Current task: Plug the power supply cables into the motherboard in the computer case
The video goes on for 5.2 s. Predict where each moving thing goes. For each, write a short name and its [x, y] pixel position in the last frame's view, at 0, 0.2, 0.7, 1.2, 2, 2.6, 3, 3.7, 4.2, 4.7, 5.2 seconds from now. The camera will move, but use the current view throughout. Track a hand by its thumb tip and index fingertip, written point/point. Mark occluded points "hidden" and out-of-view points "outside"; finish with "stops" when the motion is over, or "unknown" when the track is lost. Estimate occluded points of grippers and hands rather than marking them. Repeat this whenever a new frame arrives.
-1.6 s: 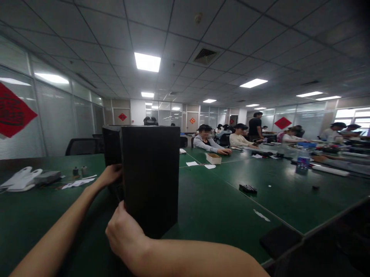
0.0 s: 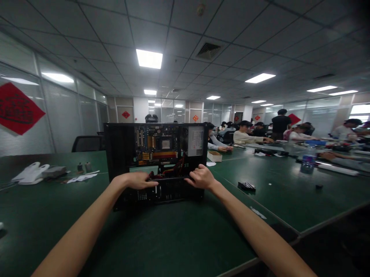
multicolored power cable bundle: [165, 173] [163, 173] [159, 167] [160, 161] [167, 160] [170, 156] [167, 166] [167, 169] [167, 170] [164, 169] [164, 167]
left hand: [158, 182]/[149, 186] [152, 176]/[152, 174] [155, 172]/[155, 172] [160, 168]/[166, 155] [163, 162]/[170, 146] [164, 150]/[166, 148] [163, 158]/[167, 157] [161, 164]/[164, 165] stops
right hand: [185, 178]/[193, 178] [185, 178]/[193, 178] [159, 172]/[160, 165] [160, 163]/[170, 167] [162, 158]/[165, 161] [175, 144]/[172, 149] [174, 158]/[170, 158] [175, 168]/[174, 166] [174, 168]/[173, 166] [169, 163]/[165, 162] [169, 163]/[166, 162]

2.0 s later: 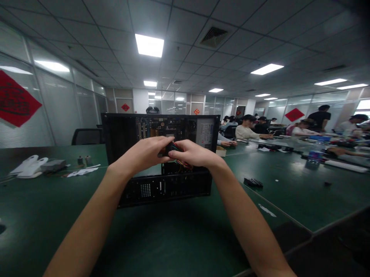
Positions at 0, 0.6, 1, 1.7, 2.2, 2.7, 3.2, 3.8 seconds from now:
multicolored power cable bundle: [173, 156] [176, 152] [172, 161] [171, 164] [171, 165] [167, 164] stops
left hand: [168, 158]/[176, 140] [169, 145]/[171, 142] [167, 153]/[170, 152] [164, 159]/[167, 160] stops
right hand: [168, 154]/[170, 157] [181, 138]/[178, 143] [178, 153]/[173, 153] [178, 163]/[177, 161] [178, 164]/[177, 162] [173, 158]/[168, 157] stops

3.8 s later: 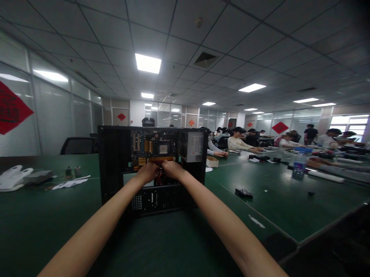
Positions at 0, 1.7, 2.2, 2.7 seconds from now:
multicolored power cable bundle: [160, 174] [163, 176] [165, 175] [152, 176]
left hand: [158, 170]/[160, 173] [158, 172]/[160, 173] [157, 171]/[157, 171] [155, 175]/[152, 187]

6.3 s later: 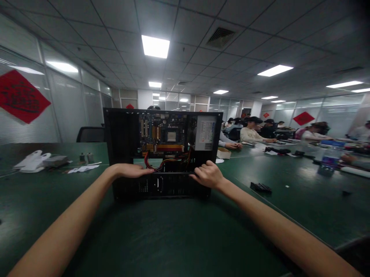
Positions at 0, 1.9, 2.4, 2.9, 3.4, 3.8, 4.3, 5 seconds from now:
multicolored power cable bundle: [159, 165] [150, 154] [175, 150] [177, 152] [169, 157] stops
right hand: [190, 172]/[198, 172] [142, 161]/[146, 153] [176, 132]/[167, 131] [181, 139]/[169, 131] [176, 151]/[174, 150] [180, 153]/[178, 152] [178, 157]/[178, 156] [177, 154]/[175, 155]

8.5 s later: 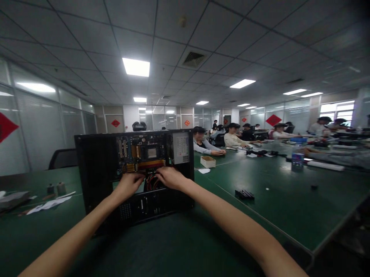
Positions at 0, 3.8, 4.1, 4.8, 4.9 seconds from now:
black computer case: [139, 178] [103, 192] [110, 189] [149, 173] [148, 174]
right hand: [156, 177]/[158, 176] [62, 267]/[68, 257] [105, 245]/[113, 225] [182, 190]/[186, 190] [182, 190]/[186, 190]

